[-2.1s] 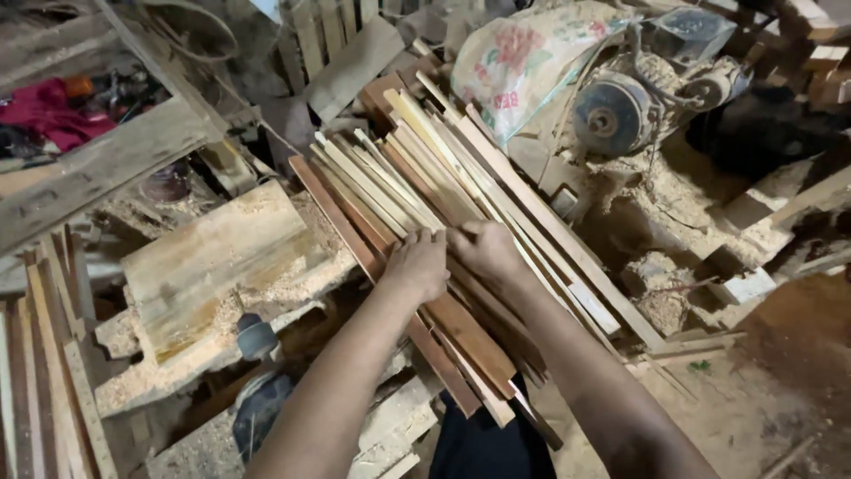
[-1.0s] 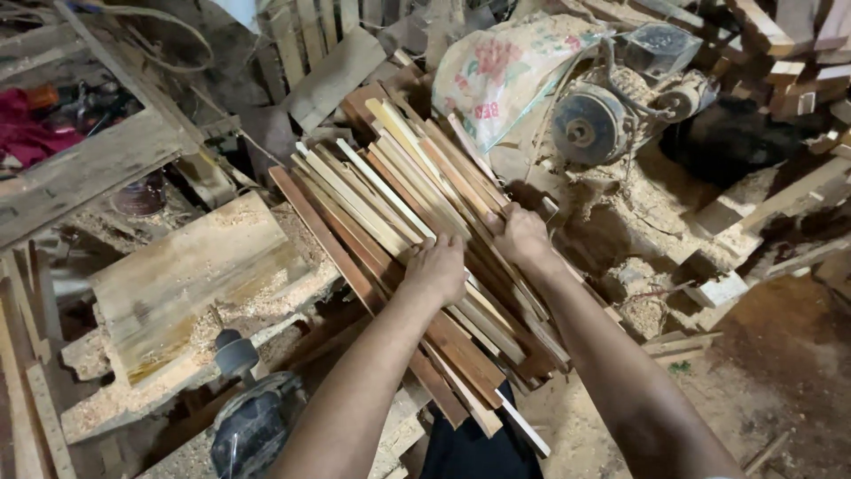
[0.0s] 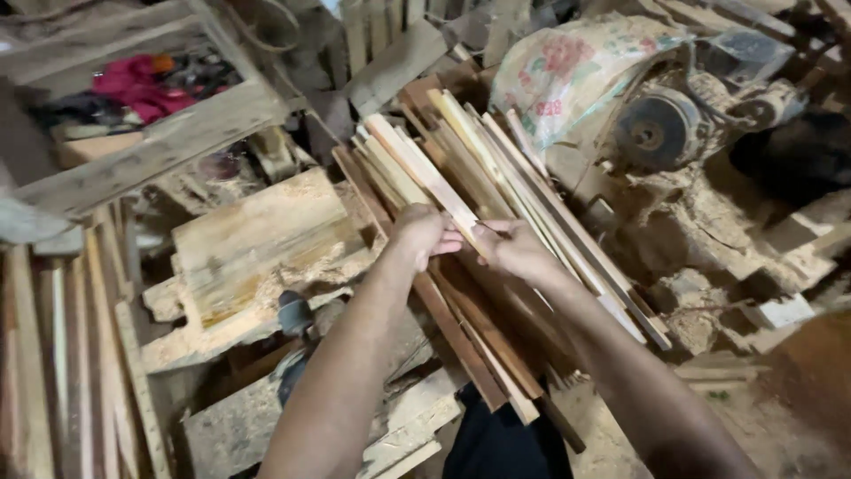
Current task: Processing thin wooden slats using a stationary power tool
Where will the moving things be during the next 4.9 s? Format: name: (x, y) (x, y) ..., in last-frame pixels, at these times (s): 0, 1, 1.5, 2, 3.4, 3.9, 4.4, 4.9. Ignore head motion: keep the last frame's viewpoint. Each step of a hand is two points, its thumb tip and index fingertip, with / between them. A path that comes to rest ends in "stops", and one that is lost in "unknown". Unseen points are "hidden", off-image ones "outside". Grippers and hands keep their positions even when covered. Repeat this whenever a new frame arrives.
pale pinkish wooden slat: (459, 216) (316, 224) (164, 148) (282, 245) (359, 212) stops
left hand: (449, 215)/(446, 218) (168, 316)/(164, 301) (275, 313)/(270, 290) (191, 292)/(167, 275) (267, 274)/(257, 259) (268, 275)/(259, 263) (266, 279)/(259, 265) (262, 276)/(249, 256)
right hand: (474, 228)/(473, 232) (246, 236)/(274, 244) (189, 222)/(183, 175) (341, 243)/(326, 230) (289, 256)/(287, 240) (293, 259)/(292, 240) (296, 259)/(296, 244) (296, 255)/(296, 235)

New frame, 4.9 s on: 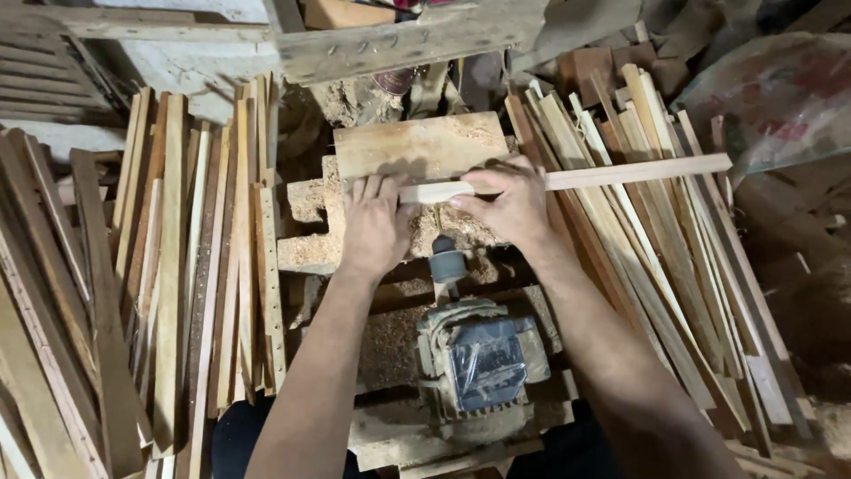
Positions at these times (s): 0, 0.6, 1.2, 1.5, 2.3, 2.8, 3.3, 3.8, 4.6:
pale pinkish wooden slat: (543, 181) (543, 183) (535, 177) (535, 181) (535, 187) (512, 182) (492, 187) (467, 189) (464, 194)
right hand: (455, 201)/(465, 179) (456, 203)/(466, 184) (461, 199)/(471, 178) (456, 203)/(466, 182) (458, 209)/(469, 188) (467, 203)/(476, 183) (472, 201)/(482, 179) (458, 202)/(469, 180) (459, 205)/(470, 185)

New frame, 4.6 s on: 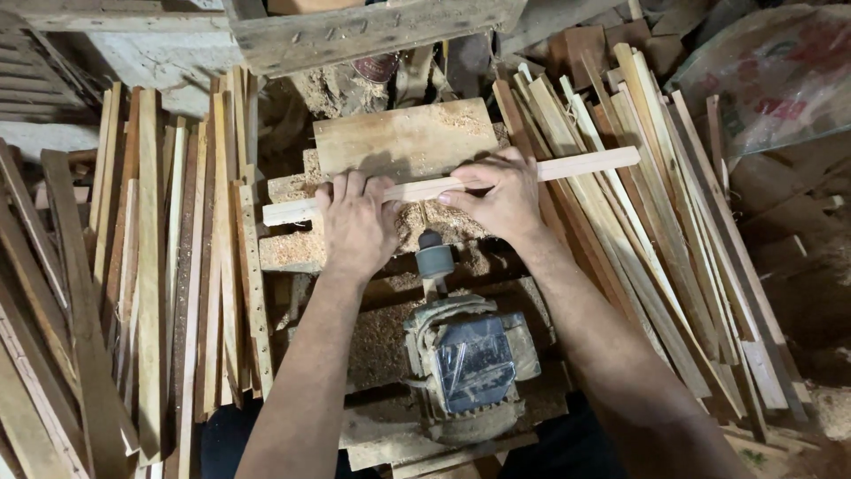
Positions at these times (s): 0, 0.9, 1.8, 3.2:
pale pinkish wooden slat: (451, 186) (434, 186) (417, 188) (397, 191)

